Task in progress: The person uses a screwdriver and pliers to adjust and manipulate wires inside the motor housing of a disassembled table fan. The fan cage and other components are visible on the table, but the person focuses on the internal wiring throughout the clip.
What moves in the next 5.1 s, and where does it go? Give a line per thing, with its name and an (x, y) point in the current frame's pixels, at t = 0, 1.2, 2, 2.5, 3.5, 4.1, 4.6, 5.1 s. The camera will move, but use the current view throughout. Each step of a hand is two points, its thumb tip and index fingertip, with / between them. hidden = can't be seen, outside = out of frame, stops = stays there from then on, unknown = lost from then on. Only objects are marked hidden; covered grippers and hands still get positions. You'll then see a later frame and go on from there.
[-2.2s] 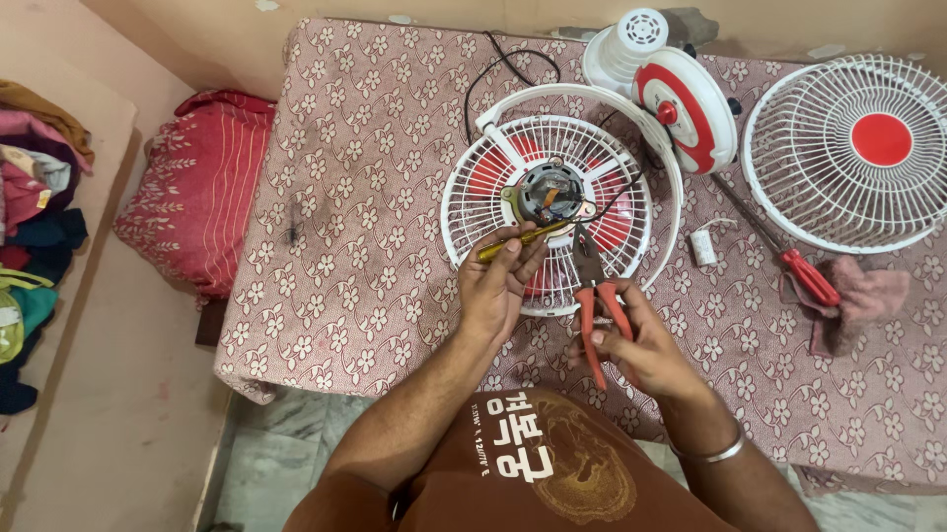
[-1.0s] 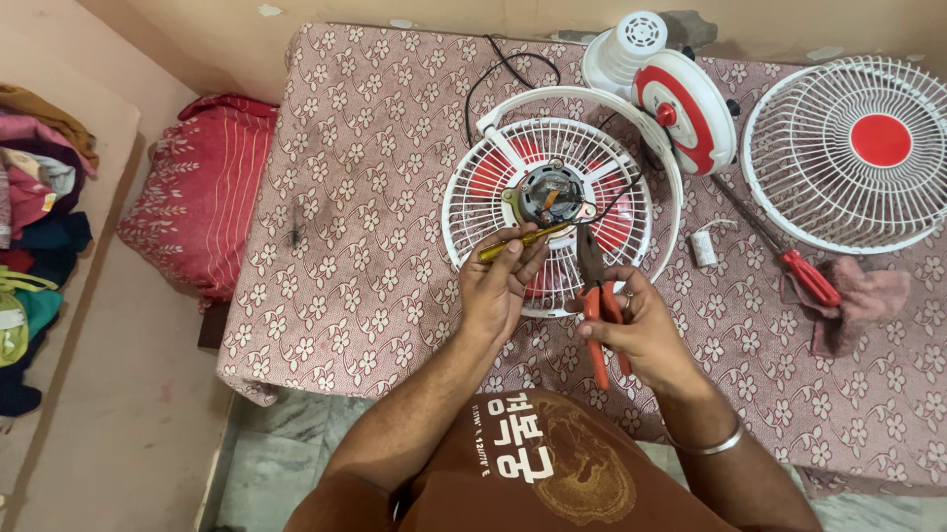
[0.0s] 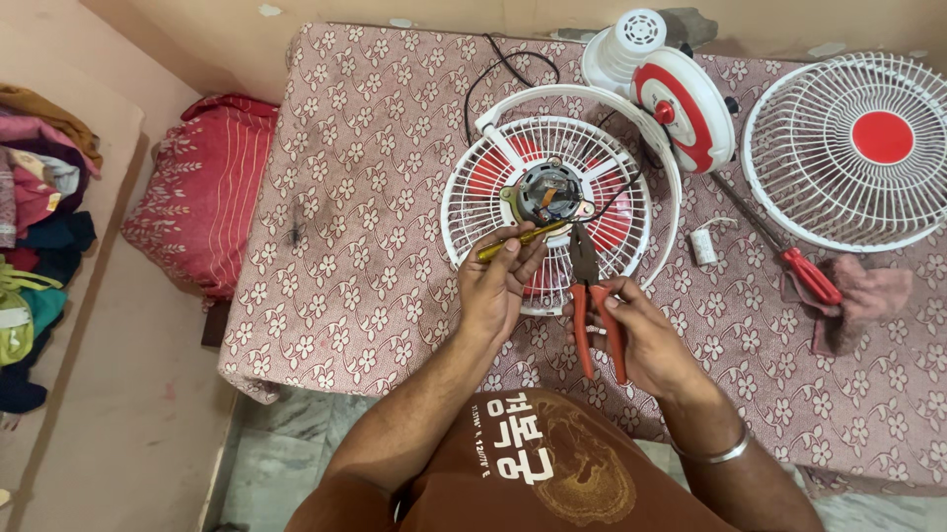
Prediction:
red-handled pliers: (589, 290) (608, 289) (595, 289) (595, 285) (599, 284) (587, 297) (596, 296) (595, 290)
right hand: (609, 294)/(590, 294) (622, 292)/(593, 298) (610, 314)/(595, 292) (605, 309)/(586, 294) (604, 301)/(602, 268) (572, 319)/(575, 303) (586, 326)/(585, 305) (613, 327)/(589, 279)

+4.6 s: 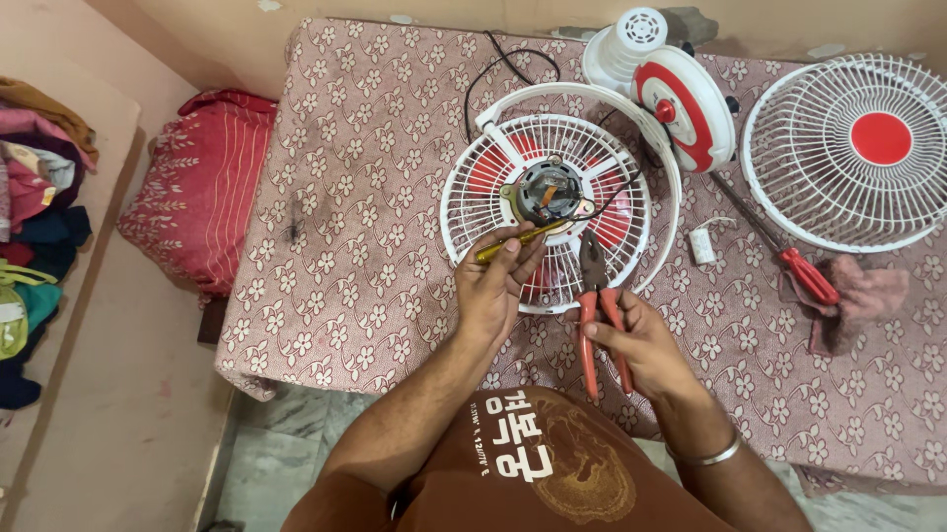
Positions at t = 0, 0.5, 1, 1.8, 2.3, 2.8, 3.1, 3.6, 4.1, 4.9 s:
right hand: (588, 327)/(587, 306) (615, 328)/(591, 280) (622, 315)/(601, 288) (625, 324)/(596, 281) (626, 308)/(593, 293) (611, 310)/(604, 288) (611, 309)/(614, 280) (626, 306)/(584, 299) (634, 302)/(589, 308) (641, 308)/(604, 315)

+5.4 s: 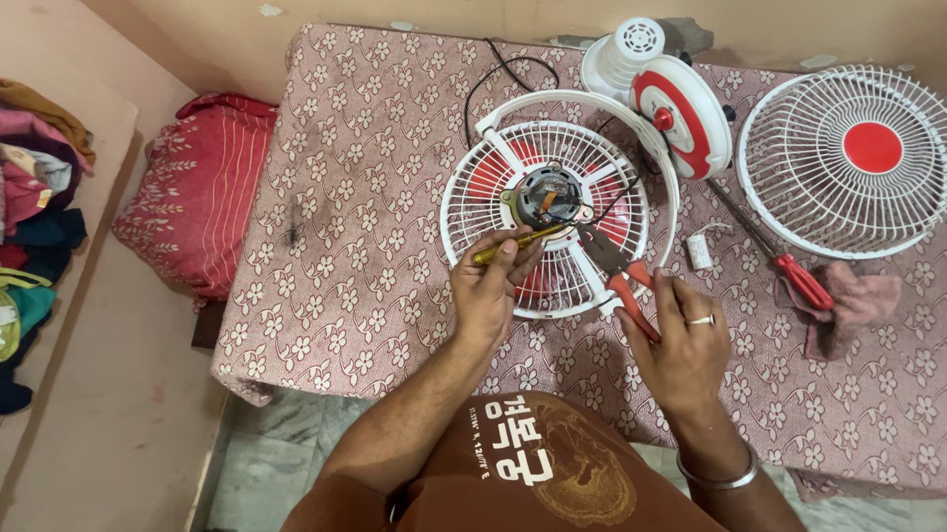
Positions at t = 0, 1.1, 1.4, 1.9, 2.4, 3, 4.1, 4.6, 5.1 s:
red-handled pliers: (623, 276) (618, 288) (614, 287) (612, 289) (606, 292) (612, 289) (607, 307) (607, 299) (601, 296)
right hand: (618, 314)/(663, 274) (619, 307)/(622, 297) (611, 306)/(634, 274) (602, 306)/(629, 309) (611, 330)/(604, 295) (603, 318)/(623, 289) (610, 332)/(597, 331) (615, 337)/(592, 305) (608, 328)/(581, 312)

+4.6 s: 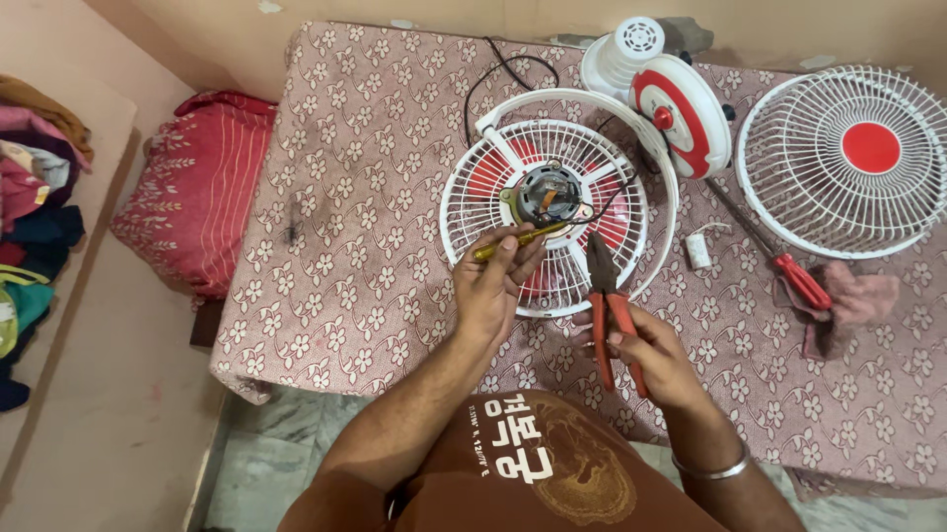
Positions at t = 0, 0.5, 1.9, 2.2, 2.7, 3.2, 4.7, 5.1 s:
yellow screwdriver: (518, 239) (516, 240) (517, 241) (518, 240) (510, 238) (512, 241) (450, 256) (496, 225)
red-handled pliers: (607, 299) (600, 295) (595, 301) (593, 299) (599, 295) (589, 294) (581, 271) (597, 270)
left hand: (511, 241)/(516, 234) (510, 242)/(515, 233) (511, 243)/(516, 234) (512, 243)/(517, 233) (504, 240)/(511, 229) (505, 244)/(512, 233) (446, 257)/(448, 247) (496, 236)/(497, 221)
right hand: (615, 336)/(592, 304) (608, 327)/(581, 311) (587, 340)/(589, 315) (624, 321)/(577, 310) (599, 326)/(580, 308) (590, 324)/(570, 302) (593, 294)/(589, 286) (605, 296)/(600, 281)

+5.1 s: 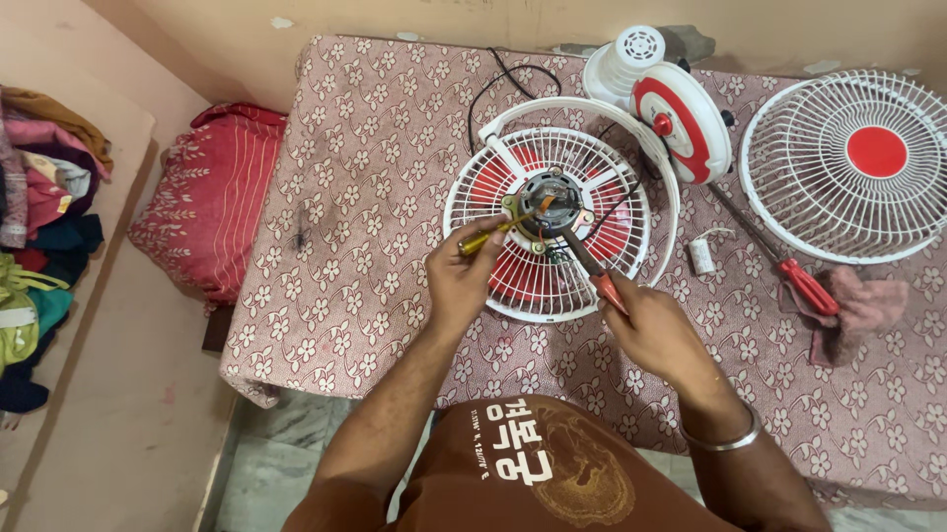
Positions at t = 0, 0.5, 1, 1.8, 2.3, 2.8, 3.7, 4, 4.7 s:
yellow screwdriver: (497, 231) (506, 230) (507, 232) (513, 242) (520, 248) (519, 240) stops
red-handled pliers: (598, 275) (604, 261) (590, 246) (588, 263) (586, 269) (584, 260) (588, 260) (590, 257) (590, 248)
left hand: (497, 242)/(498, 227) (508, 238)/(509, 222) (510, 239)/(511, 224) (519, 248)/(521, 228) (528, 256)/(529, 236) (527, 247)/(528, 228) (525, 238)/(527, 221) (526, 244)/(527, 229) (533, 246)/(537, 230)
right hand: (606, 301)/(602, 286) (613, 283)/(610, 271) (604, 272)/(605, 246) (597, 281)/(578, 274) (595, 284)/(572, 278) (590, 289)/(579, 274) (603, 286)/(609, 270) (604, 283)/(612, 267) (621, 276)/(626, 253)

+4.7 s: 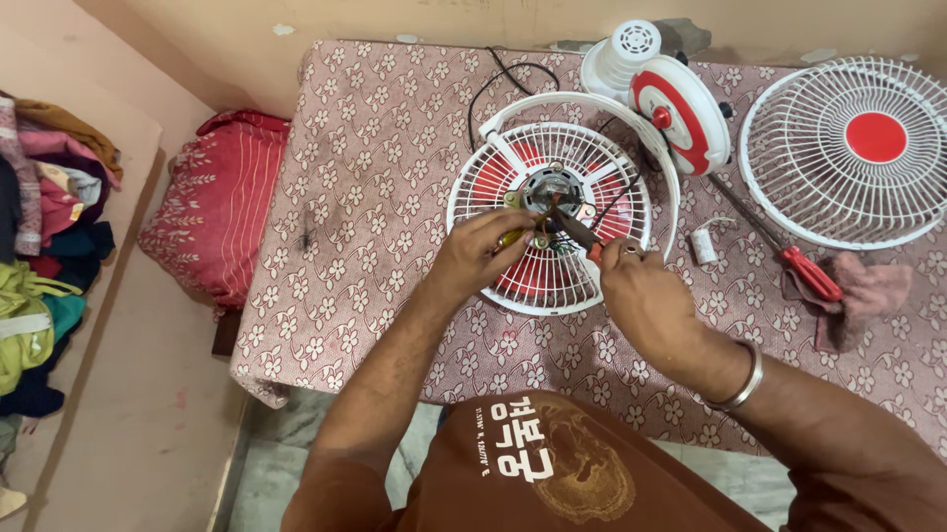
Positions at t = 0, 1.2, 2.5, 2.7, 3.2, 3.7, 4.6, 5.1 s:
yellow screwdriver: (518, 233) (523, 203) (491, 234) (488, 236) (468, 230) (491, 228) (483, 248) (508, 250)
red-handled pliers: (589, 242) (594, 241) (599, 255) (576, 266) (561, 260) (558, 266) (611, 289) (586, 287)
left hand: (532, 241)/(535, 225) (535, 211)/(539, 203) (491, 230)/(495, 228) (490, 233)/(496, 230) (470, 225)/(472, 220) (498, 227)/(495, 223) (485, 248)/(486, 239) (517, 253)/(517, 239)
right hand: (621, 269)/(625, 247) (629, 274)/(625, 238) (617, 271)/(616, 248) (590, 279)/(597, 267) (590, 277)/(590, 252) (599, 278)/(588, 250) (613, 308)/(591, 303) (591, 308)/(574, 297)

